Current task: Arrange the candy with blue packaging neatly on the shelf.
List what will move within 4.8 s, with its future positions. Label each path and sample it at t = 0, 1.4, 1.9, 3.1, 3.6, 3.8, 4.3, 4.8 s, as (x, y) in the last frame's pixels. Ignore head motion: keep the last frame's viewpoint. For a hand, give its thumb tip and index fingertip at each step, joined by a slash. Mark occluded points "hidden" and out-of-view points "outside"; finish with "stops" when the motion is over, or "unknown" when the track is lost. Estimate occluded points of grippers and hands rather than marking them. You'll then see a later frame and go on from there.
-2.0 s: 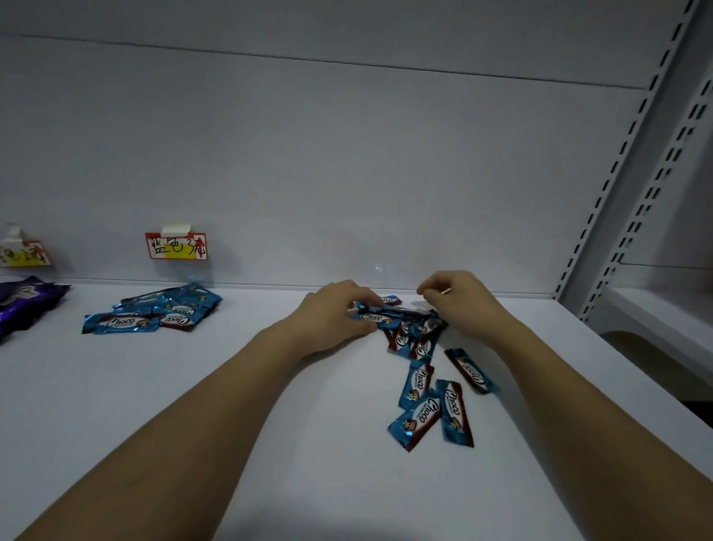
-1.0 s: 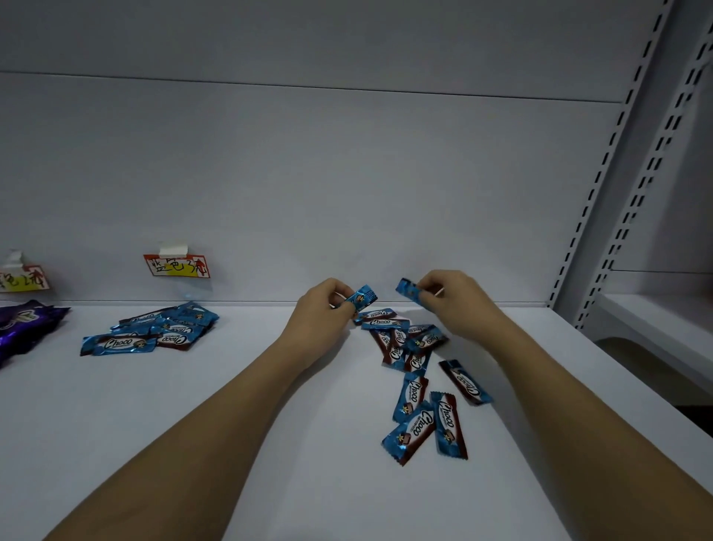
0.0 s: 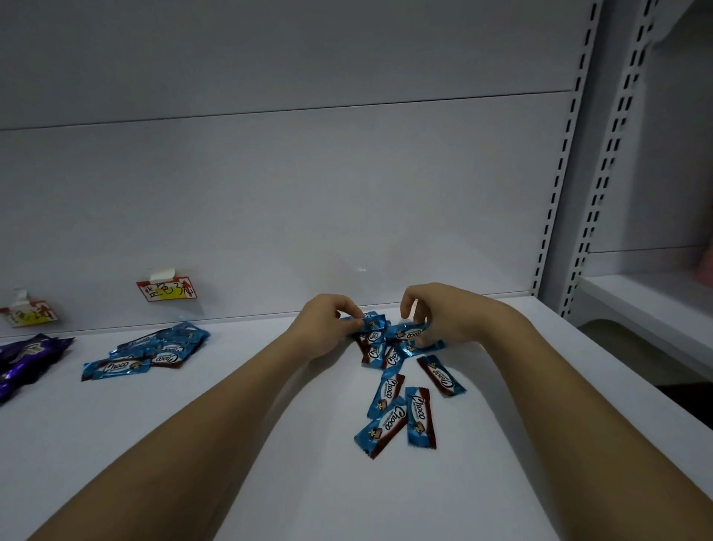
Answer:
blue Choco candy packet: hidden hidden hidden (379, 334) (379, 334) (379, 334) (389, 328) (392, 319)
blue Choco candy packet: hidden (412, 336) (412, 336) (412, 336) (416, 336) (403, 332) (427, 328) (427, 322)
blue Choco candy packet: (365, 323) (326, 293) (102, 355) hidden hidden hidden hidden hidden
blue Choco candy packet: (417, 340) (369, 302) (204, 345) hidden hidden hidden hidden hidden
left hand: (361, 316)/(364, 316) (314, 312)/(321, 291) (94, 373)/(94, 352) (309, 325)/(315, 314) (351, 317)/(349, 311) (342, 318)/(343, 306) (378, 320)/(379, 321) (383, 322)/(378, 289)
right hand: (412, 343)/(403, 320) (375, 314)/(375, 311) (215, 351)/(207, 354) (377, 299)/(373, 301) (394, 326)/(392, 325) (403, 338)/(396, 329) (413, 325)/(409, 320) (414, 316)/(410, 311)

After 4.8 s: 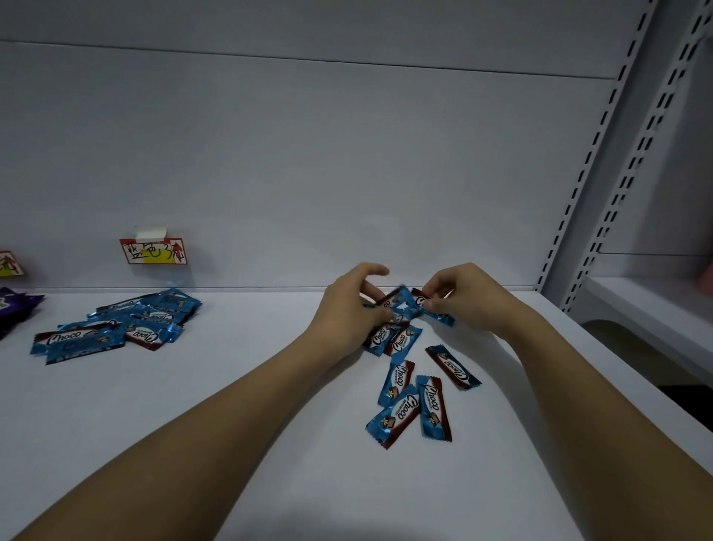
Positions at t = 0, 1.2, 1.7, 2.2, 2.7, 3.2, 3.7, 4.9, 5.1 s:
blue Choco candy packet: (380, 339) (380, 339) (380, 339) (380, 339) (380, 339) (380, 339) hidden (348, 301) (358, 309)
blue Choco candy packet: hidden (346, 288) (349, 299) (241, 292) (47, 300) hidden hidden hidden hidden
blue Choco candy packet: (399, 303) (356, 302) (351, 303) (261, 300) (101, 315) hidden hidden hidden hidden
blue Choco candy packet: (432, 309) (419, 309) (419, 308) (320, 294) (157, 318) (158, 336) hidden hidden hidden
left hand: (393, 306)/(390, 271) (341, 290)/(347, 284) (337, 302)/(345, 291) (236, 308)/(243, 291) (47, 322)/(54, 296) (65, 323)/(73, 299) (165, 292)/(166, 281) (349, 294)/(350, 295) (362, 303)/(359, 298)
right hand: (423, 302)/(419, 296) (418, 311)/(417, 306) (426, 307)/(416, 296) (322, 289)/(314, 287) (144, 306)/(142, 298) (146, 315)/(146, 312) (211, 293)/(221, 284) (400, 341)/(384, 328) (397, 343)/(393, 333)

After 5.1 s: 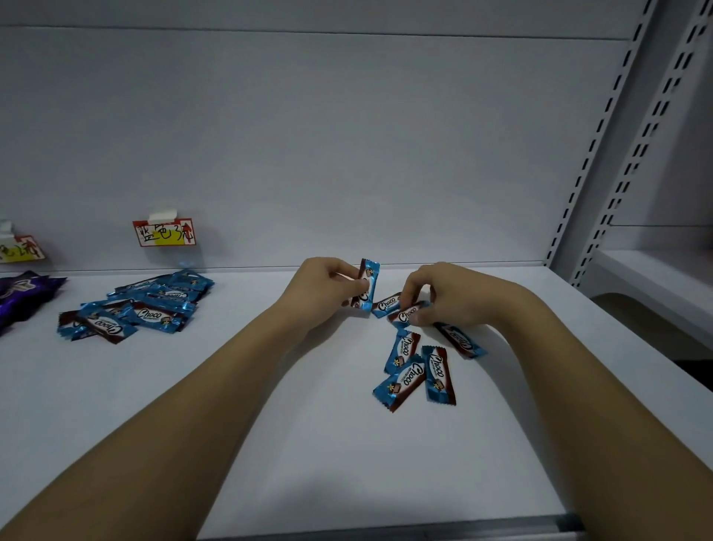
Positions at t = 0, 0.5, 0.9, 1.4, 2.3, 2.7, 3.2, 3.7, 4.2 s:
blue Choco candy packet: (460, 340) (460, 340) (478, 374) (435, 317) (433, 323) (427, 288) (322, 289) (174, 316) hidden
blue Choco candy packet: (408, 313) (446, 304) (464, 343) (430, 296) (438, 312) (419, 271) (310, 274) (166, 286) hidden
blue Choco candy packet: (365, 284) (368, 286) (370, 288) (372, 290) (369, 281) (370, 276) (216, 266) (121, 281) hidden
blue Choco candy packet: (387, 306) (394, 306) (389, 302) (376, 293) (373, 284) (372, 279) (226, 270) (130, 283) hidden
left hand: (368, 278)/(366, 274) (395, 292)/(386, 287) (389, 302)/(386, 292) (375, 292)/(374, 279) (369, 285)/(369, 274) (366, 286)/(363, 271) (213, 278)/(216, 262) (115, 282)/(113, 270) (110, 276)/(117, 263)
right hand: (404, 316)/(400, 307) (438, 301)/(440, 294) (458, 359)/(452, 340) (427, 291)/(431, 287) (434, 324)/(433, 309) (411, 278)/(411, 280) (317, 282)/(303, 289) (170, 277)/(175, 273) (177, 275)/(187, 266)

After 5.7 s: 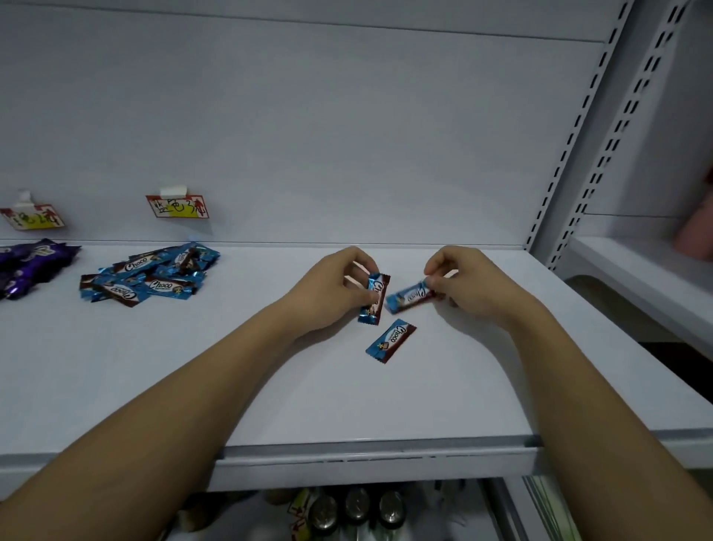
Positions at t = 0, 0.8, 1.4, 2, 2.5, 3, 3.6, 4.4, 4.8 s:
blue Choco candy packet: (391, 340) (391, 340) (413, 319) (283, 290) (108, 255) hidden hidden hidden hidden
blue Choco candy packet: (411, 296) (412, 286) (411, 276) (323, 261) (157, 248) hidden hidden hidden hidden
blue Choco candy packet: (374, 298) (408, 336) (409, 311) (277, 283) (93, 248) hidden hidden hidden hidden
pile of blue candy packets: (152, 273) (152, 273) (152, 273) (152, 273) (152, 273) (152, 273) (155, 283) (308, 279) (307, 272)
left hand: (378, 292)/(377, 273) (411, 341)/(412, 328) (406, 325)/(405, 322) (274, 284)/(283, 267) (89, 246)/(96, 232) (141, 241)/(149, 226) (147, 253)/(164, 260) (304, 246)/(308, 254) (284, 230)/(293, 222)
right hand: (428, 277)/(427, 275) (413, 289)/(415, 282) (418, 285)/(415, 279) (339, 272)/(331, 264) (171, 241)/(169, 238) (213, 236)/(210, 237) (167, 249)/(174, 259) (322, 247)/(316, 266) (333, 224)/(328, 225)

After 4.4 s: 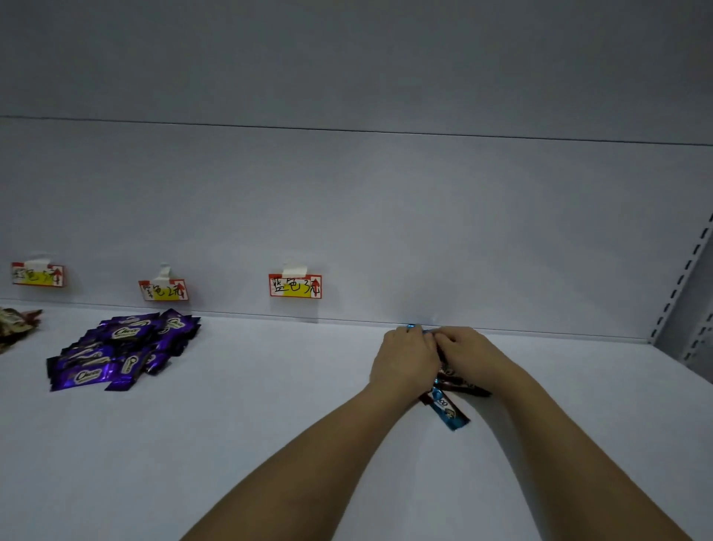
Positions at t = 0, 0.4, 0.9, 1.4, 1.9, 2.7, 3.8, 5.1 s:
blue Choco candy packet: hidden hidden hidden (403, 338) (396, 318) (427, 380) (382, 364) (278, 334)
blue Choco candy packet: hidden hidden hidden (447, 321) (455, 341) (455, 345) (433, 372) (308, 342)
left hand: (422, 333)/(421, 340) (408, 319)/(413, 309) (405, 357)/(423, 358) (408, 342)/(417, 338) (393, 335)/(402, 331) (443, 400)/(439, 383) (399, 344)/(390, 373) (273, 329)/(269, 310)
right hand: (439, 336)/(430, 354) (454, 313)/(444, 313) (425, 348)/(423, 339) (447, 314)/(445, 306) (457, 347)/(451, 337) (456, 358)/(456, 346) (438, 368)/(435, 364) (326, 323)/(321, 310)

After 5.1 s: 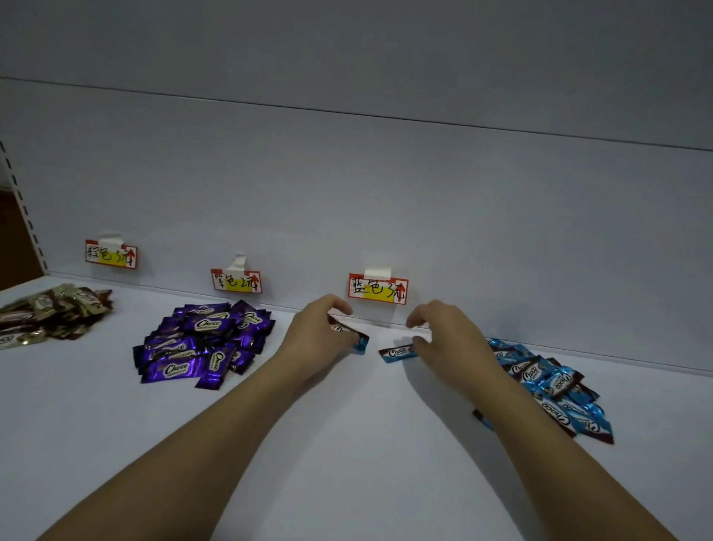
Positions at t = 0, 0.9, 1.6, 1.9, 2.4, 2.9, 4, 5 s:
blue Choco candy packet: (399, 352) (384, 329) (390, 330) stops
blue Choco candy packet: hidden hidden (496, 406) (498, 406) (501, 400) (448, 358) (354, 339) (362, 339)
blue Choco candy packet: hidden hidden hidden (547, 392) (553, 387) (514, 358) (380, 342) (404, 345)
left hand: (355, 333)/(350, 312) (371, 351)/(359, 320) (451, 346)/(442, 345) (511, 383)/(499, 375) (490, 387)/(493, 381) (437, 352)/(438, 341) (360, 364)/(353, 351) (404, 308)/(408, 296)
right hand: (413, 332)/(405, 316) (383, 347)/(389, 347) (495, 319)/(483, 325) (542, 376)/(543, 377) (535, 374)/(535, 367) (521, 362)/(517, 358) (388, 353)/(379, 348) (492, 300)/(475, 292)

